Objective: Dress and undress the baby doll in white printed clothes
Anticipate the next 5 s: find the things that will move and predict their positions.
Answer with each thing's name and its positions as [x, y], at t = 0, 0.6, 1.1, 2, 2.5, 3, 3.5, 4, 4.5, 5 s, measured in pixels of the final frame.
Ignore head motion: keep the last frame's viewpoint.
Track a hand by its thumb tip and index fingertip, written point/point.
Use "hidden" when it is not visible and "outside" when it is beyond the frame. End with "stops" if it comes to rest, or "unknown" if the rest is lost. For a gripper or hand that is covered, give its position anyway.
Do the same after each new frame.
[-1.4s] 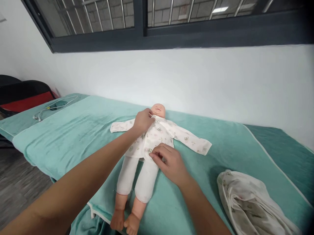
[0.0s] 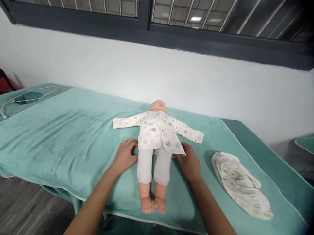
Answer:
baby doll: [156, 145] [156, 145] [156, 145] [156, 145] [156, 145] [165, 134] [174, 137] stops
white printed baby shirt: [158, 131] [160, 131] [160, 131] [159, 132] [160, 132] [167, 122] [178, 128] stops
white printed baby pants: [239, 183] [239, 183] [239, 183] [239, 183] [239, 183] [239, 183] [239, 175] [222, 166] [189, 178] [229, 174]
left hand: [138, 151]/[139, 149] [134, 146]/[135, 142] [138, 150]/[140, 148] [117, 128]/[119, 118] [138, 128]/[138, 127] [155, 119]/[154, 117] [158, 135]/[158, 130] [200, 185]/[211, 154] [189, 133]/[186, 131] unknown
right hand: [175, 150]/[179, 144] [183, 153]/[180, 140] [177, 156]/[171, 145] [202, 133]/[202, 130] unknown

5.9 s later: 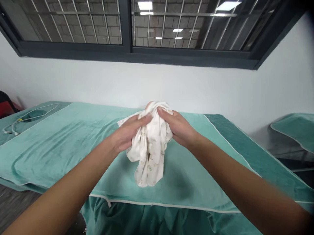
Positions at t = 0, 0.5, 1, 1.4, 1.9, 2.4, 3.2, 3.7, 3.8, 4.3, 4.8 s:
white printed baby pants: [150, 142] [150, 141] [146, 175] [149, 177] [150, 154] [147, 144] [146, 142] [148, 143] [146, 148] [150, 161] [148, 152]
left hand: [156, 118]/[161, 118] [152, 125]/[160, 125] [154, 156]/[155, 157] [159, 156]/[160, 158] [156, 136]/[156, 135] [152, 128]/[151, 129] [149, 124]/[150, 122] [145, 130]/[146, 129] [145, 135]/[146, 136] [137, 163]/[137, 167] [133, 146]/[135, 149]
right hand: [159, 108]/[151, 115] [158, 117]/[149, 120] [159, 162]/[155, 158] [165, 158]/[162, 158] [166, 141]/[166, 142] [165, 131]/[165, 132] [147, 134]/[146, 132] unknown

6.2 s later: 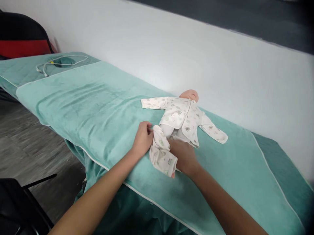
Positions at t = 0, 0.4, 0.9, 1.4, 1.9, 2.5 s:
white printed baby shirt: [184, 117] [184, 117] [184, 117] [184, 117] [194, 119] [199, 120]
white printed baby pants: [162, 153] [166, 154] [168, 141] [170, 147] [170, 147] [169, 150]
left hand: [153, 131]/[152, 127] [152, 149]/[155, 156] [153, 119]/[155, 122] [176, 121]/[176, 115] [152, 103]/[153, 106] [174, 128]/[172, 132]
right hand: [165, 153]/[167, 152] [163, 150]/[167, 152] [176, 137]/[176, 139] [190, 131]/[196, 130] [234, 141]/[231, 145] [184, 150]/[187, 147]

